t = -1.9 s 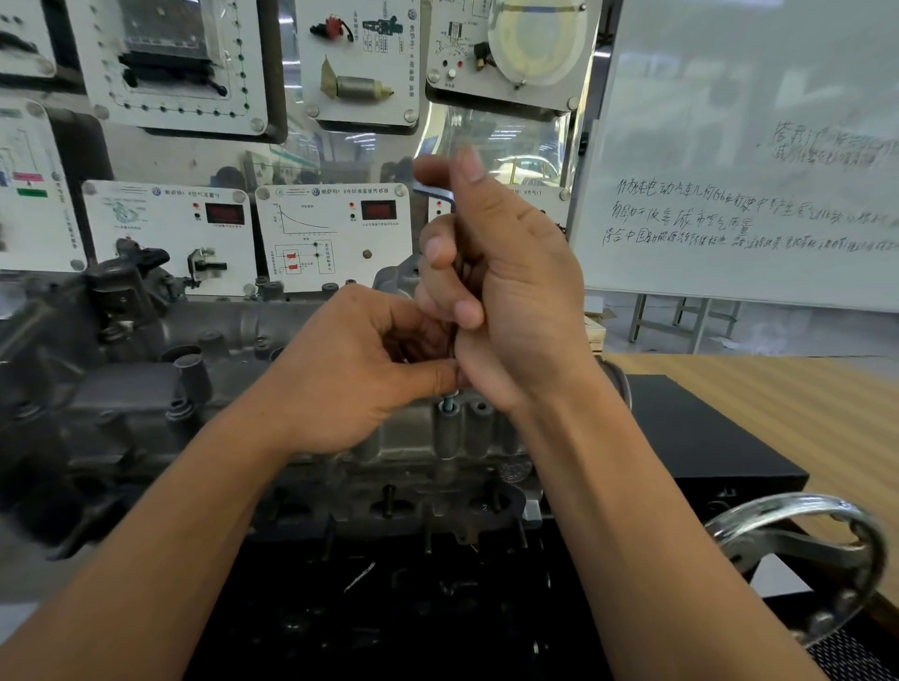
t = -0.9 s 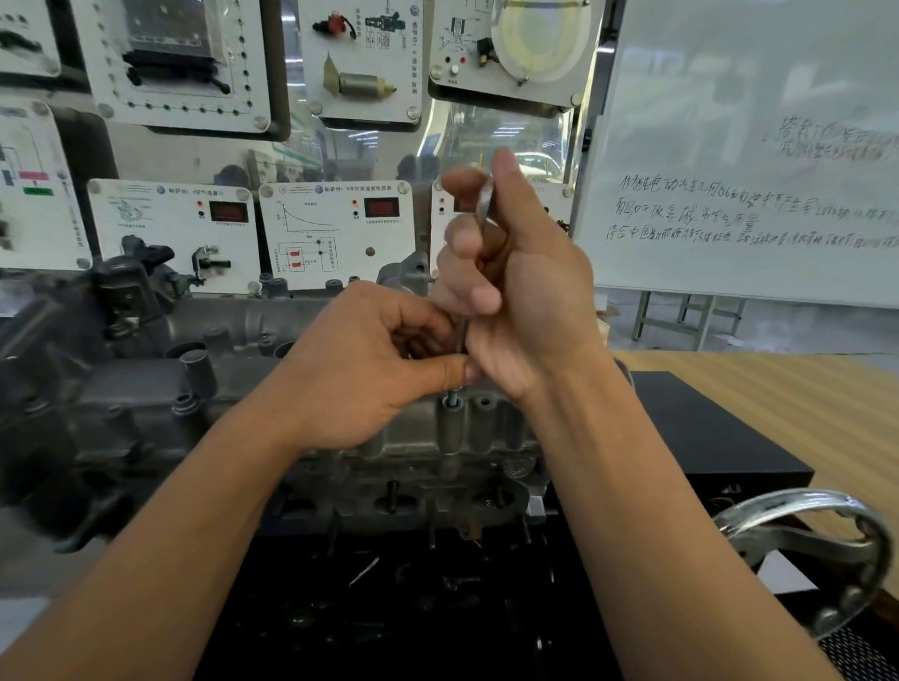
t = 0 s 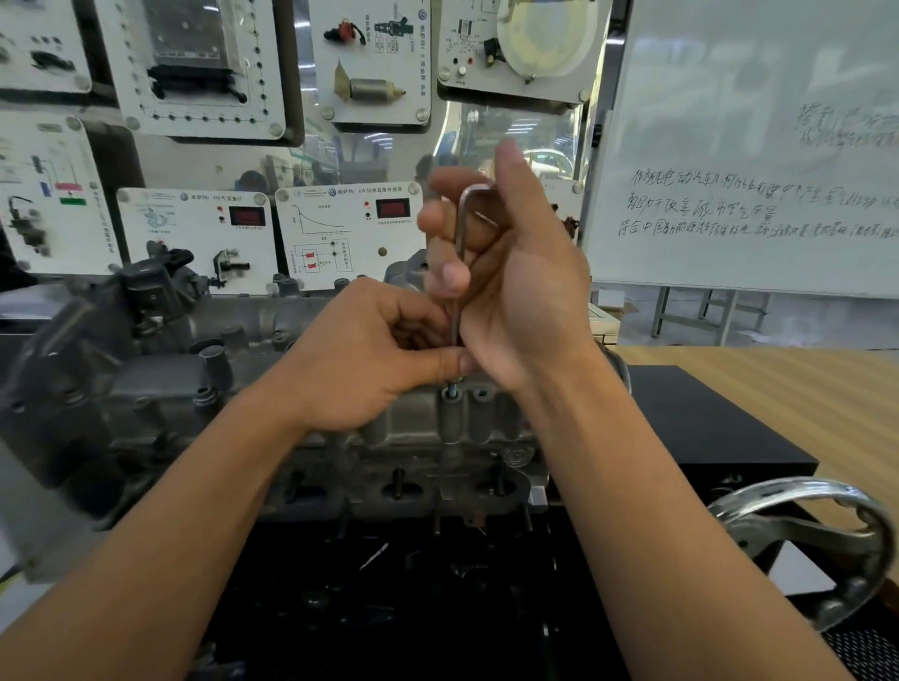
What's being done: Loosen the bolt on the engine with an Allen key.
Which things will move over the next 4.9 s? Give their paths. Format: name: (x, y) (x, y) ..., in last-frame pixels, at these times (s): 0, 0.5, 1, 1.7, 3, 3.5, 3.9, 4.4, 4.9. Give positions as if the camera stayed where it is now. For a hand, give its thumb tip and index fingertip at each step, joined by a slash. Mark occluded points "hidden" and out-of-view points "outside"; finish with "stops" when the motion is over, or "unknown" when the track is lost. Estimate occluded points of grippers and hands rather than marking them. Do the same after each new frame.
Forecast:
silver L-shaped Allen key: (458, 274) (454, 271) (458, 258) (451, 259) (346, 241) (322, 282) (317, 283) (325, 283) (324, 287)
left hand: (476, 363)/(474, 357) (468, 352)/(477, 353) (457, 329)/(475, 328) (472, 331)/(451, 329) (376, 290)/(397, 297) (343, 334)/(349, 334) (342, 335)/(350, 324) (353, 336)/(356, 330) (357, 338)/(347, 344)
right hand: (485, 153)/(430, 191) (461, 130)/(423, 215) (474, 160)/(433, 158) (431, 249)/(445, 265) (343, 209)/(342, 249) (320, 261)/(317, 296) (314, 272)/(300, 294) (333, 183)/(294, 237) (329, 166)/(290, 238)

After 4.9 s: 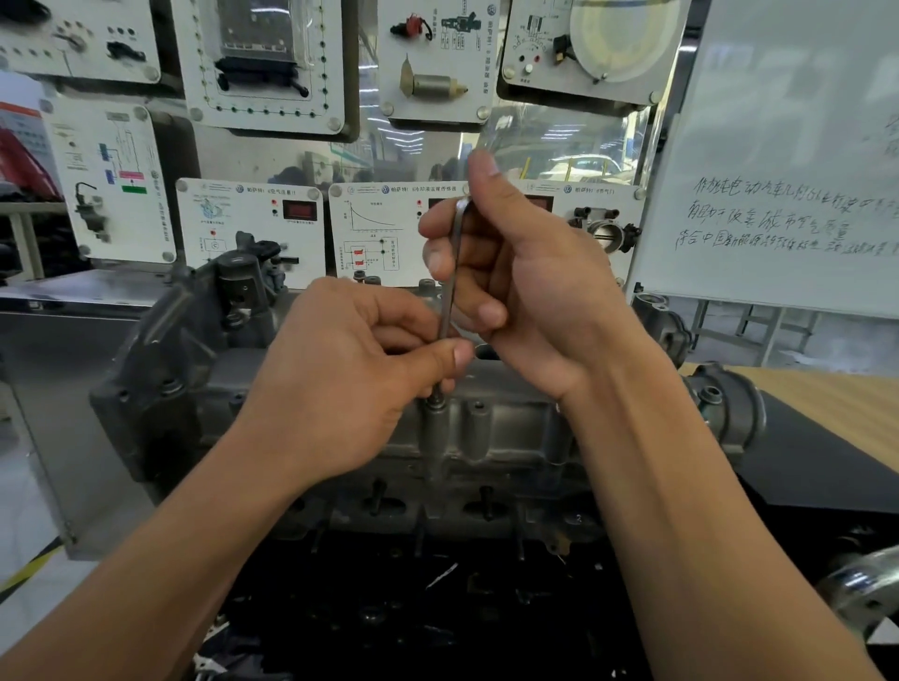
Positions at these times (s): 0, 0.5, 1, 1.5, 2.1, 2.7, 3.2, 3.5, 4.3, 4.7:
silver L-shaped Allen key: (448, 292) (430, 287) (428, 284) (440, 283) (441, 283) (460, 288) (442, 291) (451, 285) (438, 283) (449, 282)
left hand: (473, 349)/(462, 356) (470, 349)/(441, 357) (446, 348)/(446, 346) (468, 346)/(435, 339) (448, 336)/(472, 346) (482, 345)/(444, 343) (451, 332)/(481, 322) (476, 334)/(472, 323) (479, 334)/(472, 319) (470, 333)/(470, 326)
right hand: (469, 156)/(427, 236) (411, 168)/(384, 197) (439, 205)/(411, 220) (414, 287)/(434, 286) (445, 271)/(412, 272) (436, 262)/(459, 269) (448, 258)/(416, 248) (435, 265)/(433, 252) (434, 265)/(420, 264) (432, 266)/(421, 252)

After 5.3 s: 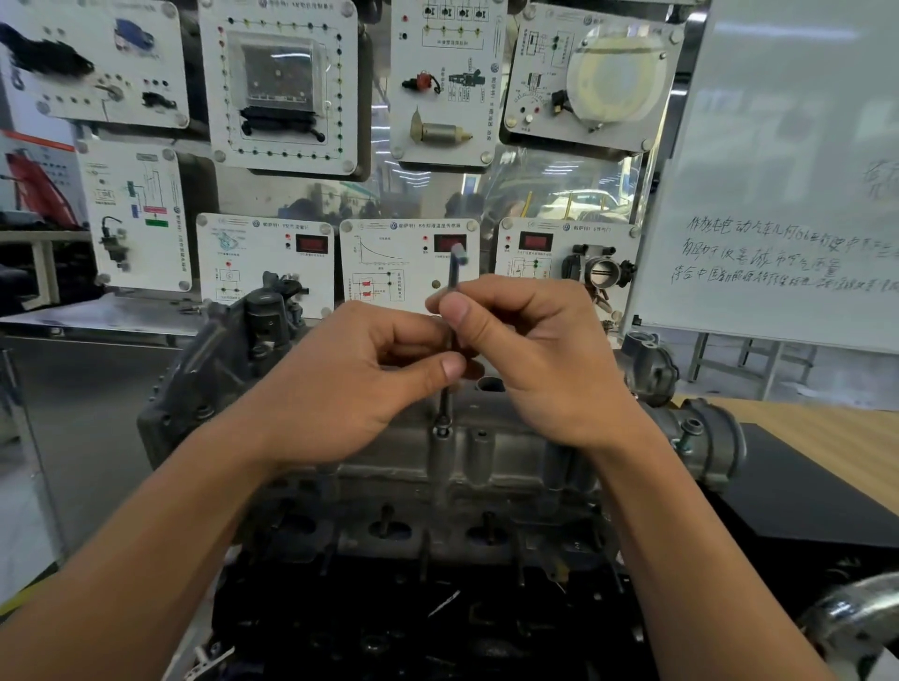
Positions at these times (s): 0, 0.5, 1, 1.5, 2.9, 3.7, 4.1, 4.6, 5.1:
silver L-shaped Allen key: (451, 327) (456, 323) (449, 317) (453, 317) (448, 320) (450, 312) (462, 318) (454, 311) (463, 312)
left hand: (460, 366)/(482, 362) (484, 363)/(474, 348) (456, 365)/(481, 363) (487, 362)/(462, 352) (459, 359)/(470, 351) (454, 355)/(472, 359) (481, 355)/(453, 355) (453, 358)/(478, 357) (494, 358)/(466, 360)
right hand: (445, 303)/(430, 301) (437, 310)/(442, 305) (447, 306)/(428, 302) (433, 315)/(433, 314) (443, 296)/(410, 303) (455, 291)/(434, 297) (439, 295)/(455, 307) (459, 289)/(431, 304) (445, 288)/(442, 331)

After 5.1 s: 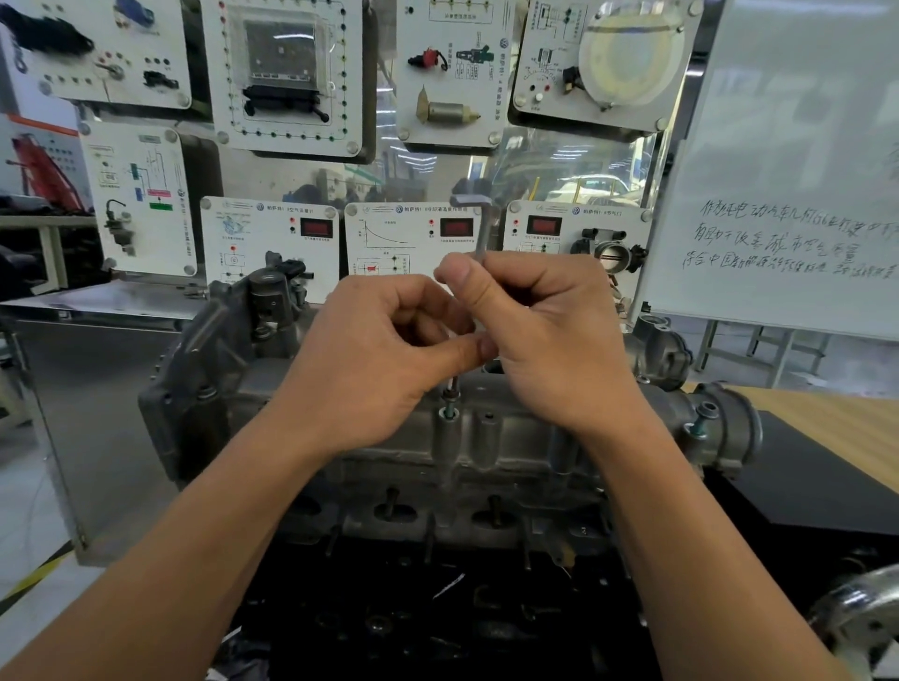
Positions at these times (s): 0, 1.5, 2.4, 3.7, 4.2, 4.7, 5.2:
silver L-shaped Allen key: (471, 289) (465, 285) (479, 263) (323, 294) (319, 296) (321, 300) (310, 304)
left hand: (503, 337)/(473, 339) (491, 382)/(461, 378) (480, 356)/(484, 350) (342, 341)/(340, 335) (342, 338)/(331, 340) (340, 339)/(348, 328) (337, 335)/(357, 311)
right hand: (453, 264)/(449, 309) (453, 261)/(461, 305) (482, 217)/(457, 263) (316, 268)/(331, 309) (314, 265)/(326, 297) (317, 268)/(320, 306) (316, 191)/(300, 282)

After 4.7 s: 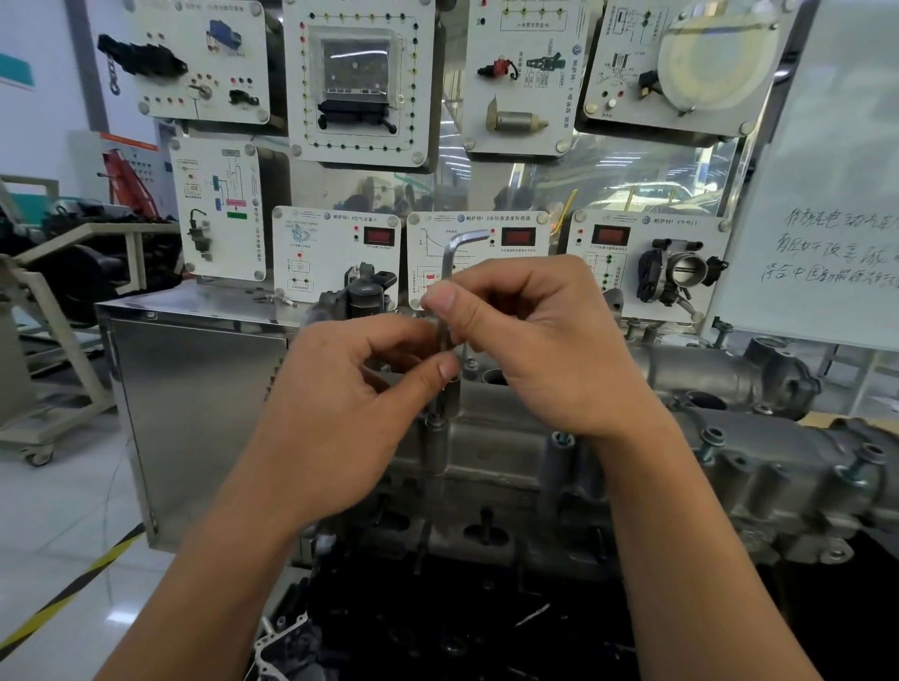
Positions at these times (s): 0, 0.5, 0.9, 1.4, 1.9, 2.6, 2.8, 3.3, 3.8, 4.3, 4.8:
silver L-shaped Allen key: (444, 317) (437, 322) (436, 312) (434, 299) (439, 298) (444, 312) (442, 313) (438, 313) (443, 311) (443, 313) (439, 321)
left hand: (459, 357)/(475, 348) (462, 353)/(483, 329) (456, 355)/(472, 340) (442, 363)/(477, 362) (427, 373)/(439, 414) (468, 329)/(487, 318) (460, 337)/(482, 337) (450, 350)/(464, 328) (457, 344)/(459, 346) (454, 342)/(479, 308) (456, 342)/(448, 355)
right hand: (442, 285)/(438, 323) (447, 207)/(430, 300) (409, 213)/(434, 246) (409, 221)/(434, 241) (422, 232)/(427, 262) (413, 224)/(406, 257) (448, 216)/(421, 246) (433, 217)/(405, 268) (416, 300)/(426, 321) (438, 303)/(418, 332) (420, 307)/(419, 317)

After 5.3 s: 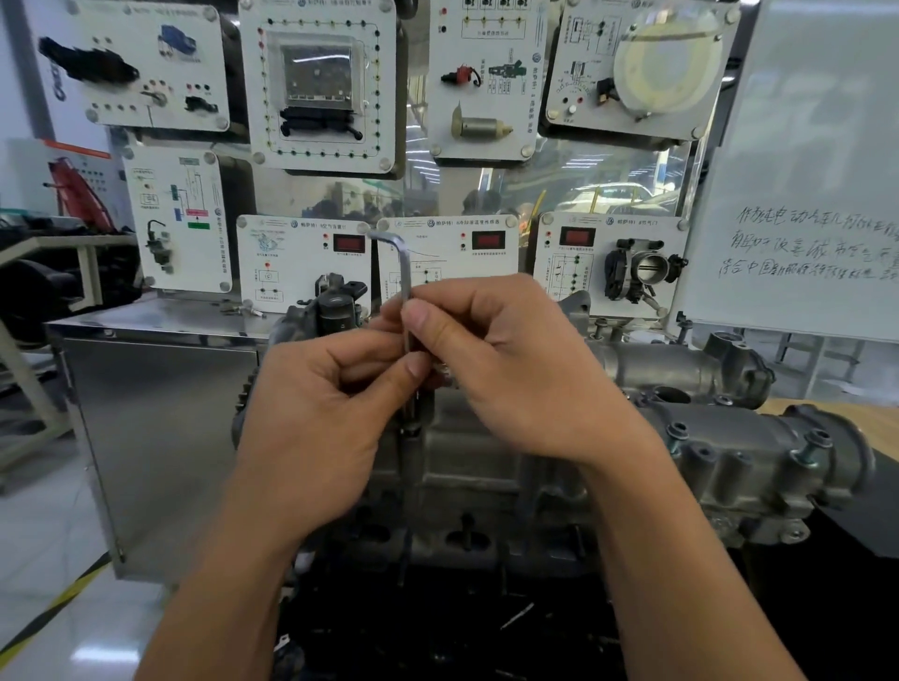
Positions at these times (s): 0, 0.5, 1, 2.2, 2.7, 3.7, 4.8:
left hand: (437, 355)/(450, 333) (445, 344)/(453, 337) (435, 351)/(439, 330) (433, 338)/(437, 319) (437, 350)/(444, 326) (436, 357)/(437, 336) (427, 355)/(433, 334)
right hand: (411, 307)/(385, 327) (394, 298)/(400, 320) (377, 296)/(371, 320) (394, 287)/(395, 307) (382, 304)/(387, 305) (382, 306)/(397, 294) (384, 308)/(403, 313)

